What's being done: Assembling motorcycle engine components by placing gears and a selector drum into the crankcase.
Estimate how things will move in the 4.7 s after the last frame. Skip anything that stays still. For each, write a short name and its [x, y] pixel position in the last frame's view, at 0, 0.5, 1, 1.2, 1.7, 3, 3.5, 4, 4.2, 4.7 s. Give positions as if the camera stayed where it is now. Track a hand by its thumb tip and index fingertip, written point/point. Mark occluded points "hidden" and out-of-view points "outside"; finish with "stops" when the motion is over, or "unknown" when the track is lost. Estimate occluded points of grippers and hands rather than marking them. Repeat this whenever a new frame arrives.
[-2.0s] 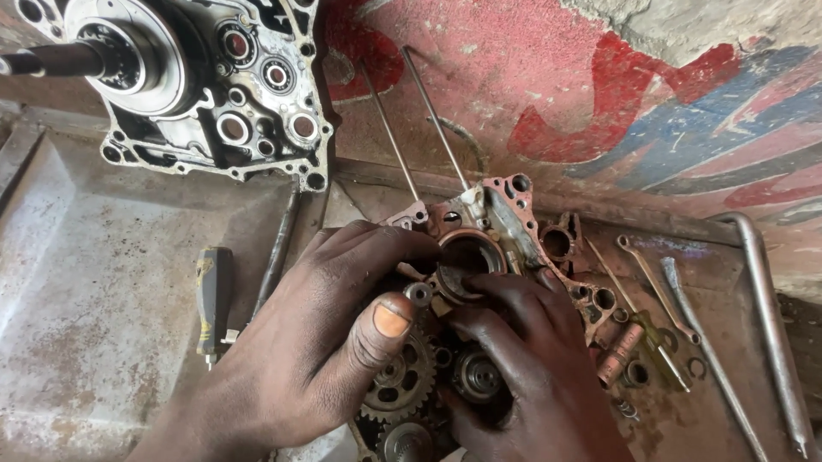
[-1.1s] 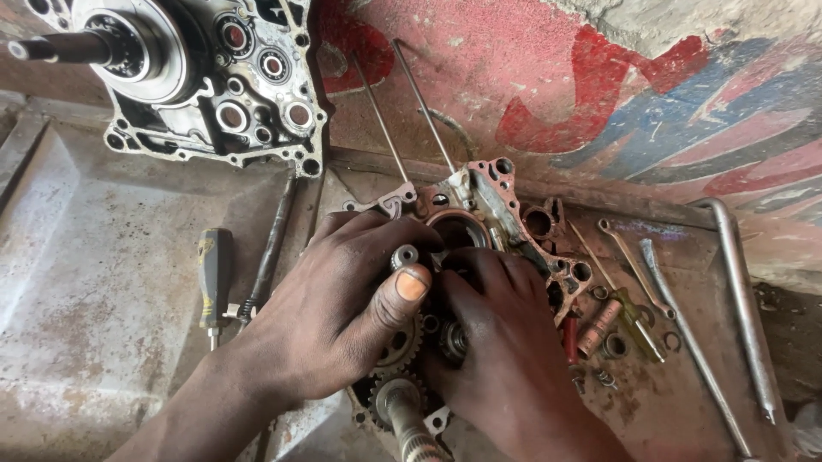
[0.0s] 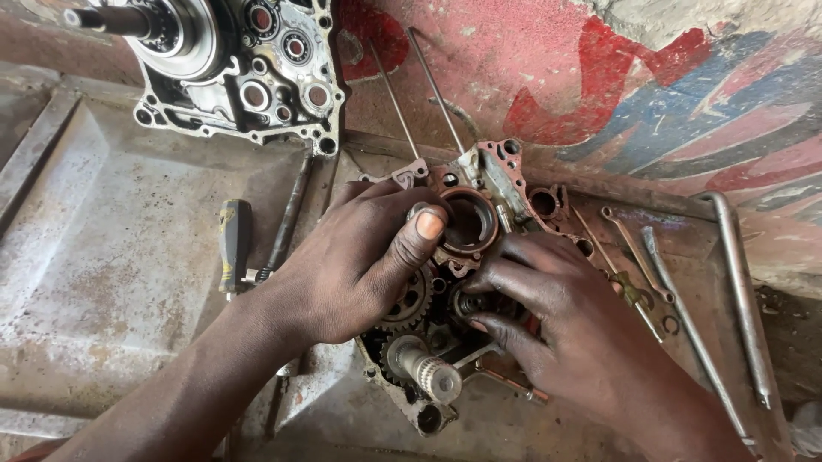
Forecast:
left hand: [439, 223]/[434, 250] [440, 227]/[438, 251] [467, 230]/[430, 256] [461, 226]/[449, 250] [461, 223]/[479, 203] [478, 223]/[475, 226] [476, 219]/[466, 233] [467, 229]/[462, 229] [467, 224]/[460, 227] [466, 230]/[459, 234]
right hand: [469, 322]/[464, 295] [464, 322]/[471, 300] [456, 348]/[463, 274] [454, 338]/[460, 266] [432, 329]/[442, 277] [446, 329]/[483, 282] [455, 332]/[478, 293] [446, 337]/[467, 275] [538, 242]/[559, 218] [538, 251]/[553, 218]

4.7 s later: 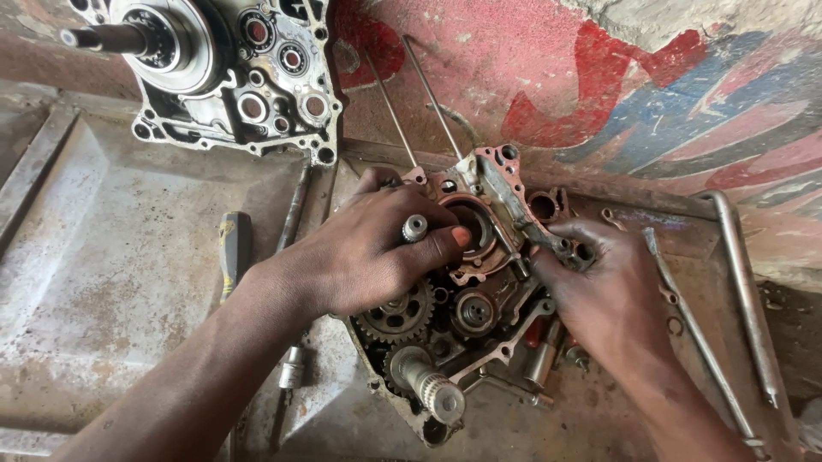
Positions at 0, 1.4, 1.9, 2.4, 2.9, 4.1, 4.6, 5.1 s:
left hand: [464, 238]/[458, 241] [460, 233]/[460, 236] [450, 241]/[455, 248] [451, 242]/[454, 240] [451, 244]/[453, 243] [467, 223]/[438, 244] [465, 235]/[455, 248] [450, 245]/[451, 248]
right hand: [538, 255]/[552, 222] [448, 315]/[469, 268] [440, 323]/[483, 287] [451, 322]/[475, 282] [462, 324]/[469, 287] [430, 306]/[430, 254] [456, 326]/[453, 273] [457, 327]/[460, 280]

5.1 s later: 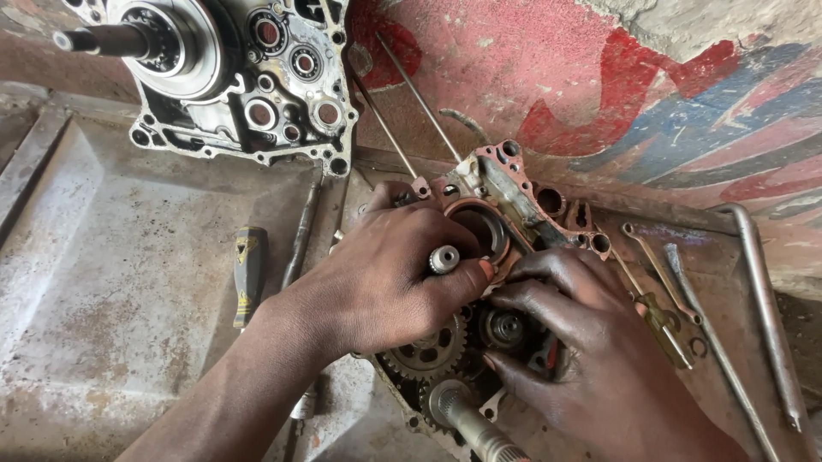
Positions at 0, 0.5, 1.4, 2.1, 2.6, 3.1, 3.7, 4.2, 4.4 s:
left hand: [487, 273]/[481, 271] [487, 277]/[480, 275] [485, 275]/[469, 256] [485, 266]/[475, 250] [482, 267]/[484, 243] [471, 276]/[483, 258] [473, 300]/[470, 293] [468, 302]/[459, 307] [470, 297]/[460, 306]
right hand: [488, 356]/[492, 307] [484, 345]/[518, 322] [454, 334]/[448, 271] [449, 324]/[461, 287] [451, 342]/[464, 284] [501, 361]/[491, 301] [495, 362]/[511, 315] [495, 363]/[498, 308] [508, 362]/[491, 300]

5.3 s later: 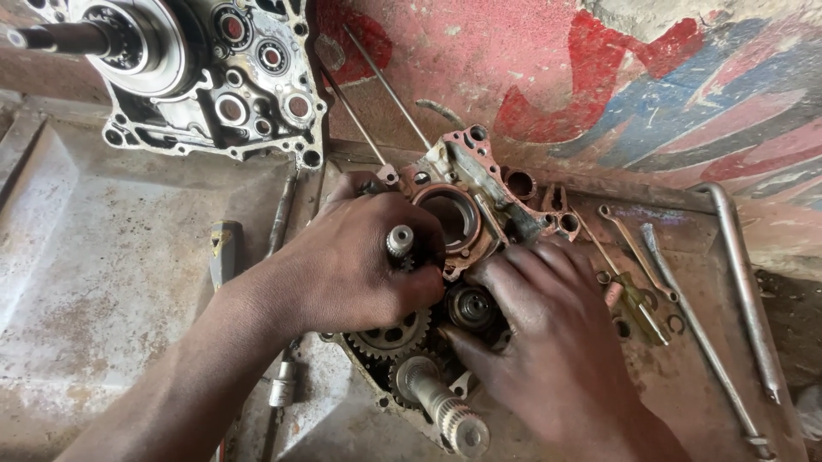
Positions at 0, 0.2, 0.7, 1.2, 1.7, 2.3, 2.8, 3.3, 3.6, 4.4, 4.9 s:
grooved metal selector drum: [471, 305] [472, 307] [472, 305] [473, 305] [473, 307] [472, 307] [472, 304] [551, 260] [535, 240] [505, 254] [508, 253]
left hand: [434, 280]/[440, 268] [430, 269]/[425, 271] [423, 265]/[434, 268] [424, 262]/[439, 262] [426, 262]/[439, 262] [427, 257]/[436, 262] [425, 257]/[435, 258] [426, 253]/[433, 256] [454, 265]/[446, 270] [482, 291]/[453, 264] [485, 296]/[457, 256]
right hand: [446, 334]/[484, 298] [447, 329]/[469, 299] [454, 331]/[465, 290] [439, 340]/[477, 292] [439, 319]/[484, 300] [438, 316]/[484, 304] [442, 321]/[481, 291] [544, 241]/[553, 232] [568, 228]/[561, 234] [541, 267]/[515, 210] [540, 278]/[518, 202]

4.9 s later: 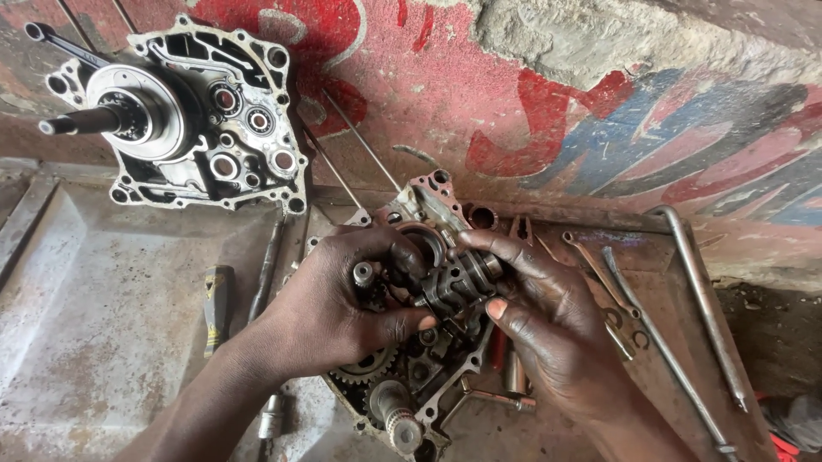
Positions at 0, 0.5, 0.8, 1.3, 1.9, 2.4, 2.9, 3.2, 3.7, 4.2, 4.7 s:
grooved metal selector drum: [460, 282] [461, 283] [461, 271] [458, 271] [457, 292] [456, 293] [461, 311] [459, 318] [454, 317] [442, 327] [441, 331]
left hand: [442, 321]/[416, 287] [441, 322]/[418, 291] [439, 306]/[430, 294] [437, 301]/[434, 294] [436, 327]/[425, 289] [434, 328]/[423, 280] [384, 305]/[411, 282] [388, 300]/[408, 287] [390, 296]/[405, 288] [390, 298]/[399, 297] [394, 294]/[402, 290]
right hand: [487, 303]/[468, 237] [489, 308]/[468, 235] [486, 290]/[473, 226] [493, 279]/[463, 251] [486, 315]/[473, 269] [482, 315]/[463, 263] [469, 334]/[450, 281] [456, 343]/[439, 300] [446, 343]/[441, 296] [424, 352]/[451, 323] [441, 368]/[437, 312]

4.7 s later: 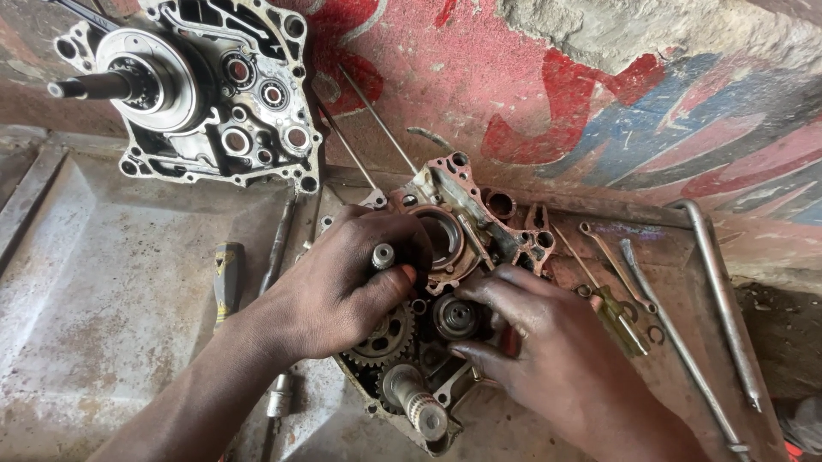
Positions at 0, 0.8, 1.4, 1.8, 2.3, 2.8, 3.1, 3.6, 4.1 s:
grooved metal selector drum: [457, 317] [453, 318] [455, 318] [456, 317] [451, 324] [447, 327] [449, 326] [449, 321] [444, 328]
left hand: [415, 277]/[422, 272] [405, 286]/[418, 277] [407, 286]/[428, 272] [412, 300]/[422, 287] [411, 274]/[432, 263] [415, 272]/[431, 259] [414, 270]/[432, 262] [415, 265]/[436, 248] [427, 269]/[432, 255]
right hand: [455, 355]/[454, 298] [448, 350]/[463, 313] [444, 355]/[466, 303] [446, 349]/[466, 315] [432, 345]/[429, 291] [424, 340]/[421, 306] [428, 339]/[419, 306] [425, 335]/[419, 289] [426, 340]/[419, 299]

